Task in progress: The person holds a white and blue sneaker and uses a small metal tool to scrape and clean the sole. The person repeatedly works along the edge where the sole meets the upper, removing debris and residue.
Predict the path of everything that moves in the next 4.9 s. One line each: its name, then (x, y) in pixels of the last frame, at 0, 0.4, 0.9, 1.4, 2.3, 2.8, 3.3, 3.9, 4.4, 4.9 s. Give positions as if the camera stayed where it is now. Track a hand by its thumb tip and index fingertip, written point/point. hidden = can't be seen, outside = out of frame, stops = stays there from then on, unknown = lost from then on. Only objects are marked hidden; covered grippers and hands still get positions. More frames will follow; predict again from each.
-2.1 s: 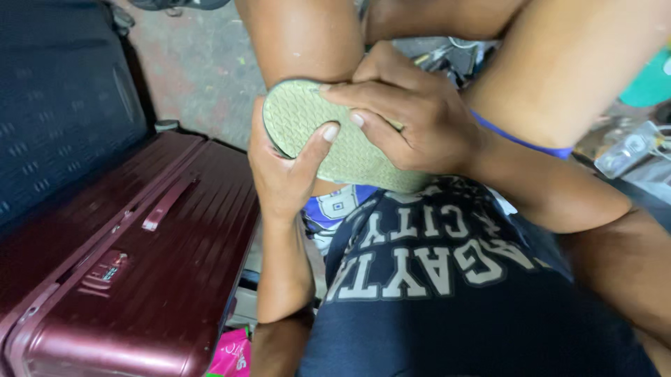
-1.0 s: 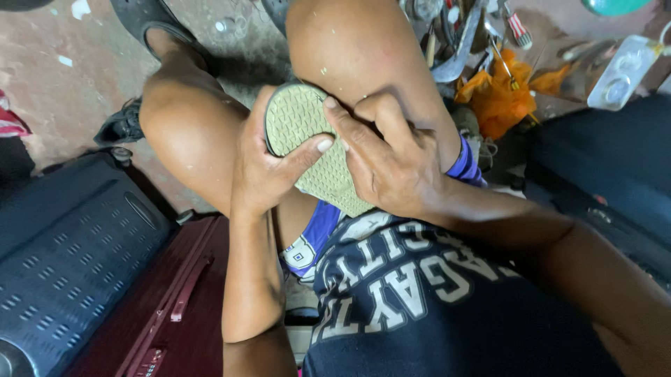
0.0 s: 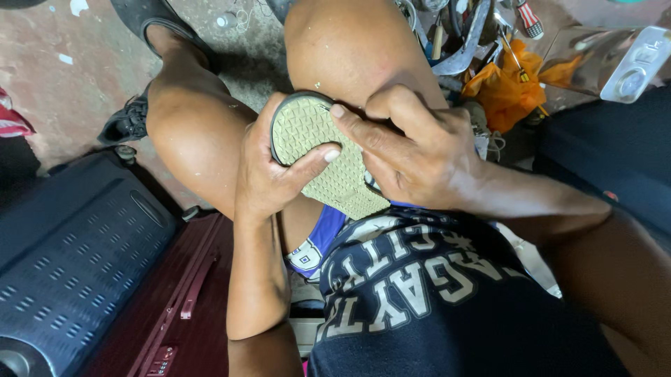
white and blue sneaker with pale green sole: (325, 157) (319, 157) (319, 154) (324, 154) (323, 157) (321, 154) (318, 158) (313, 156) (318, 167) (314, 171)
small metal awl with wooden handle: (328, 108) (330, 113) (341, 121) (346, 124) (313, 99) (338, 111) (329, 112) hidden hidden hidden
left hand: (337, 150)/(317, 112) (328, 153)/(312, 114) (329, 150)/(317, 115) (333, 151)/(321, 114) (337, 153)/(317, 113) (331, 147)/(318, 111) (329, 148)/(312, 115) (326, 146)/(307, 113) (327, 159)/(312, 114) (321, 163)/(307, 125)
right hand: (363, 133)/(338, 111) (370, 134)/(345, 116) (373, 152)/(355, 127) (377, 159)/(360, 129) (345, 132)/(324, 104) (370, 138)/(352, 114) (359, 142)/(337, 113) (347, 135)/(320, 104) (330, 129)/(294, 110) (358, 144)/(334, 123)

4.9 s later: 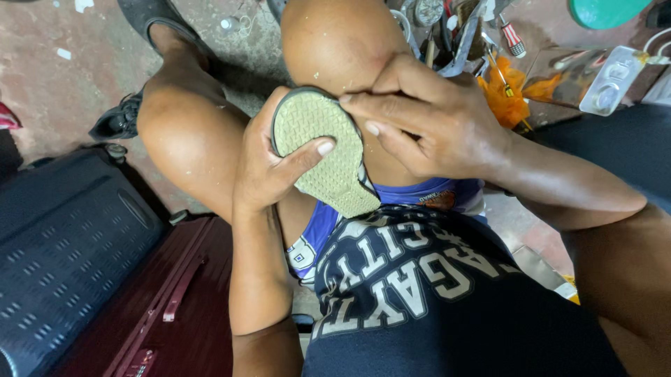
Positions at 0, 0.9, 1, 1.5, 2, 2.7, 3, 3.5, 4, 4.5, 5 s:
white and blue sneaker with pale green sole: (324, 154) (327, 148) (327, 147) (319, 156) (313, 152) (318, 173) (316, 184) (314, 174) (302, 154) (291, 130) (303, 127)
small metal awl with wooden handle: hidden (356, 91) (359, 92) (348, 87) (347, 84) (372, 94) (357, 123) (373, 122) (395, 102) (386, 96) (383, 106)
left hand: (331, 145)/(319, 109) (338, 143)/(320, 107) (337, 142)/(322, 103) (330, 149)/(317, 108) (319, 144)/(313, 105) (307, 159)/(313, 132) (266, 170)/(308, 134) (325, 176)/(311, 163) (325, 153)/(306, 130) (303, 116)/(286, 107) (319, 114)/(296, 98)
right hand: (369, 125)/(348, 100) (360, 119)/(334, 88) (365, 112)/(336, 92) (349, 110)/(319, 102) (352, 116)/(323, 101) (356, 106)/(336, 82) (345, 144)/(340, 117) (348, 150)/(359, 112) (362, 138)/(371, 85) (382, 101)/(368, 72) (381, 111)/(364, 84)

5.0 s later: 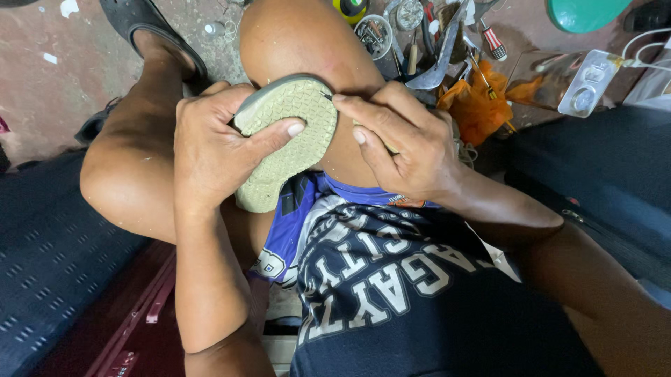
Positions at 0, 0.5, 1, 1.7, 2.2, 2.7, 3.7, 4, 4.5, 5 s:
white and blue sneaker with pale green sole: (283, 139) (270, 147) (262, 152) (254, 148) (245, 145) (242, 139) (244, 150) (245, 151) (249, 151) (235, 151)
small metal awl with wooden handle: (362, 120) (362, 102) (346, 99) (361, 103) (354, 129) (318, 100) (318, 109) (318, 110) (352, 125) (384, 139)
left hand: (299, 127)/(276, 111) (300, 135)/(267, 115) (335, 215)/(338, 198) (271, 153)/(299, 140) (258, 146)/(285, 137) (287, 133)/(281, 120) (290, 159)/(280, 147) (296, 151)/(289, 140) (302, 153)/(292, 141) (301, 165)/(279, 139)
right hand: (360, 125)/(342, 99) (337, 118)/(344, 73) (317, 119)/(322, 82) (350, 110)/(339, 70) (358, 134)/(342, 106) (348, 129)/(331, 97) (352, 129)/(327, 109) (350, 128)/(326, 113) (336, 127)/(311, 113) (377, 136)/(358, 113)

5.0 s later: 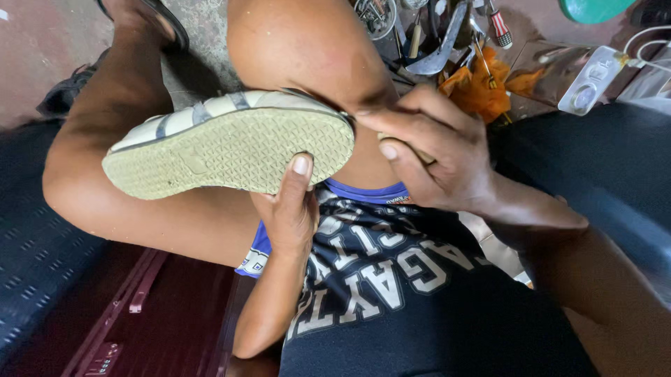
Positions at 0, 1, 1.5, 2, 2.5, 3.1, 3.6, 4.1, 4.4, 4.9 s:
white and blue sneaker with pale green sole: (231, 145) (228, 148) (226, 146) (227, 144) (224, 144) (227, 143) (224, 145) (218, 147) (215, 142) (244, 150)
small metal awl with wooden handle: (393, 140) (336, 121) (340, 115) (331, 122) (361, 116) (353, 111) (361, 125) (333, 119) (323, 122) (367, 114)
left hand: (302, 162)/(278, 132) (304, 157)/(277, 126) (302, 152)/(283, 130) (302, 156)/(278, 126) (305, 156)/(279, 126) (308, 160)/(279, 129) (310, 161)/(281, 129) (305, 160)/(277, 127) (301, 156)/(277, 122) (329, 158)/(312, 132)
right hand: (386, 137)/(368, 112) (362, 145)/(343, 125) (345, 133)/(321, 114) (368, 139)/(342, 122) (360, 131)/(325, 121) (353, 136)/(328, 121) (352, 139)/(324, 126) (330, 139)/(295, 123) (296, 137)/(254, 118) (357, 123)/(349, 106)

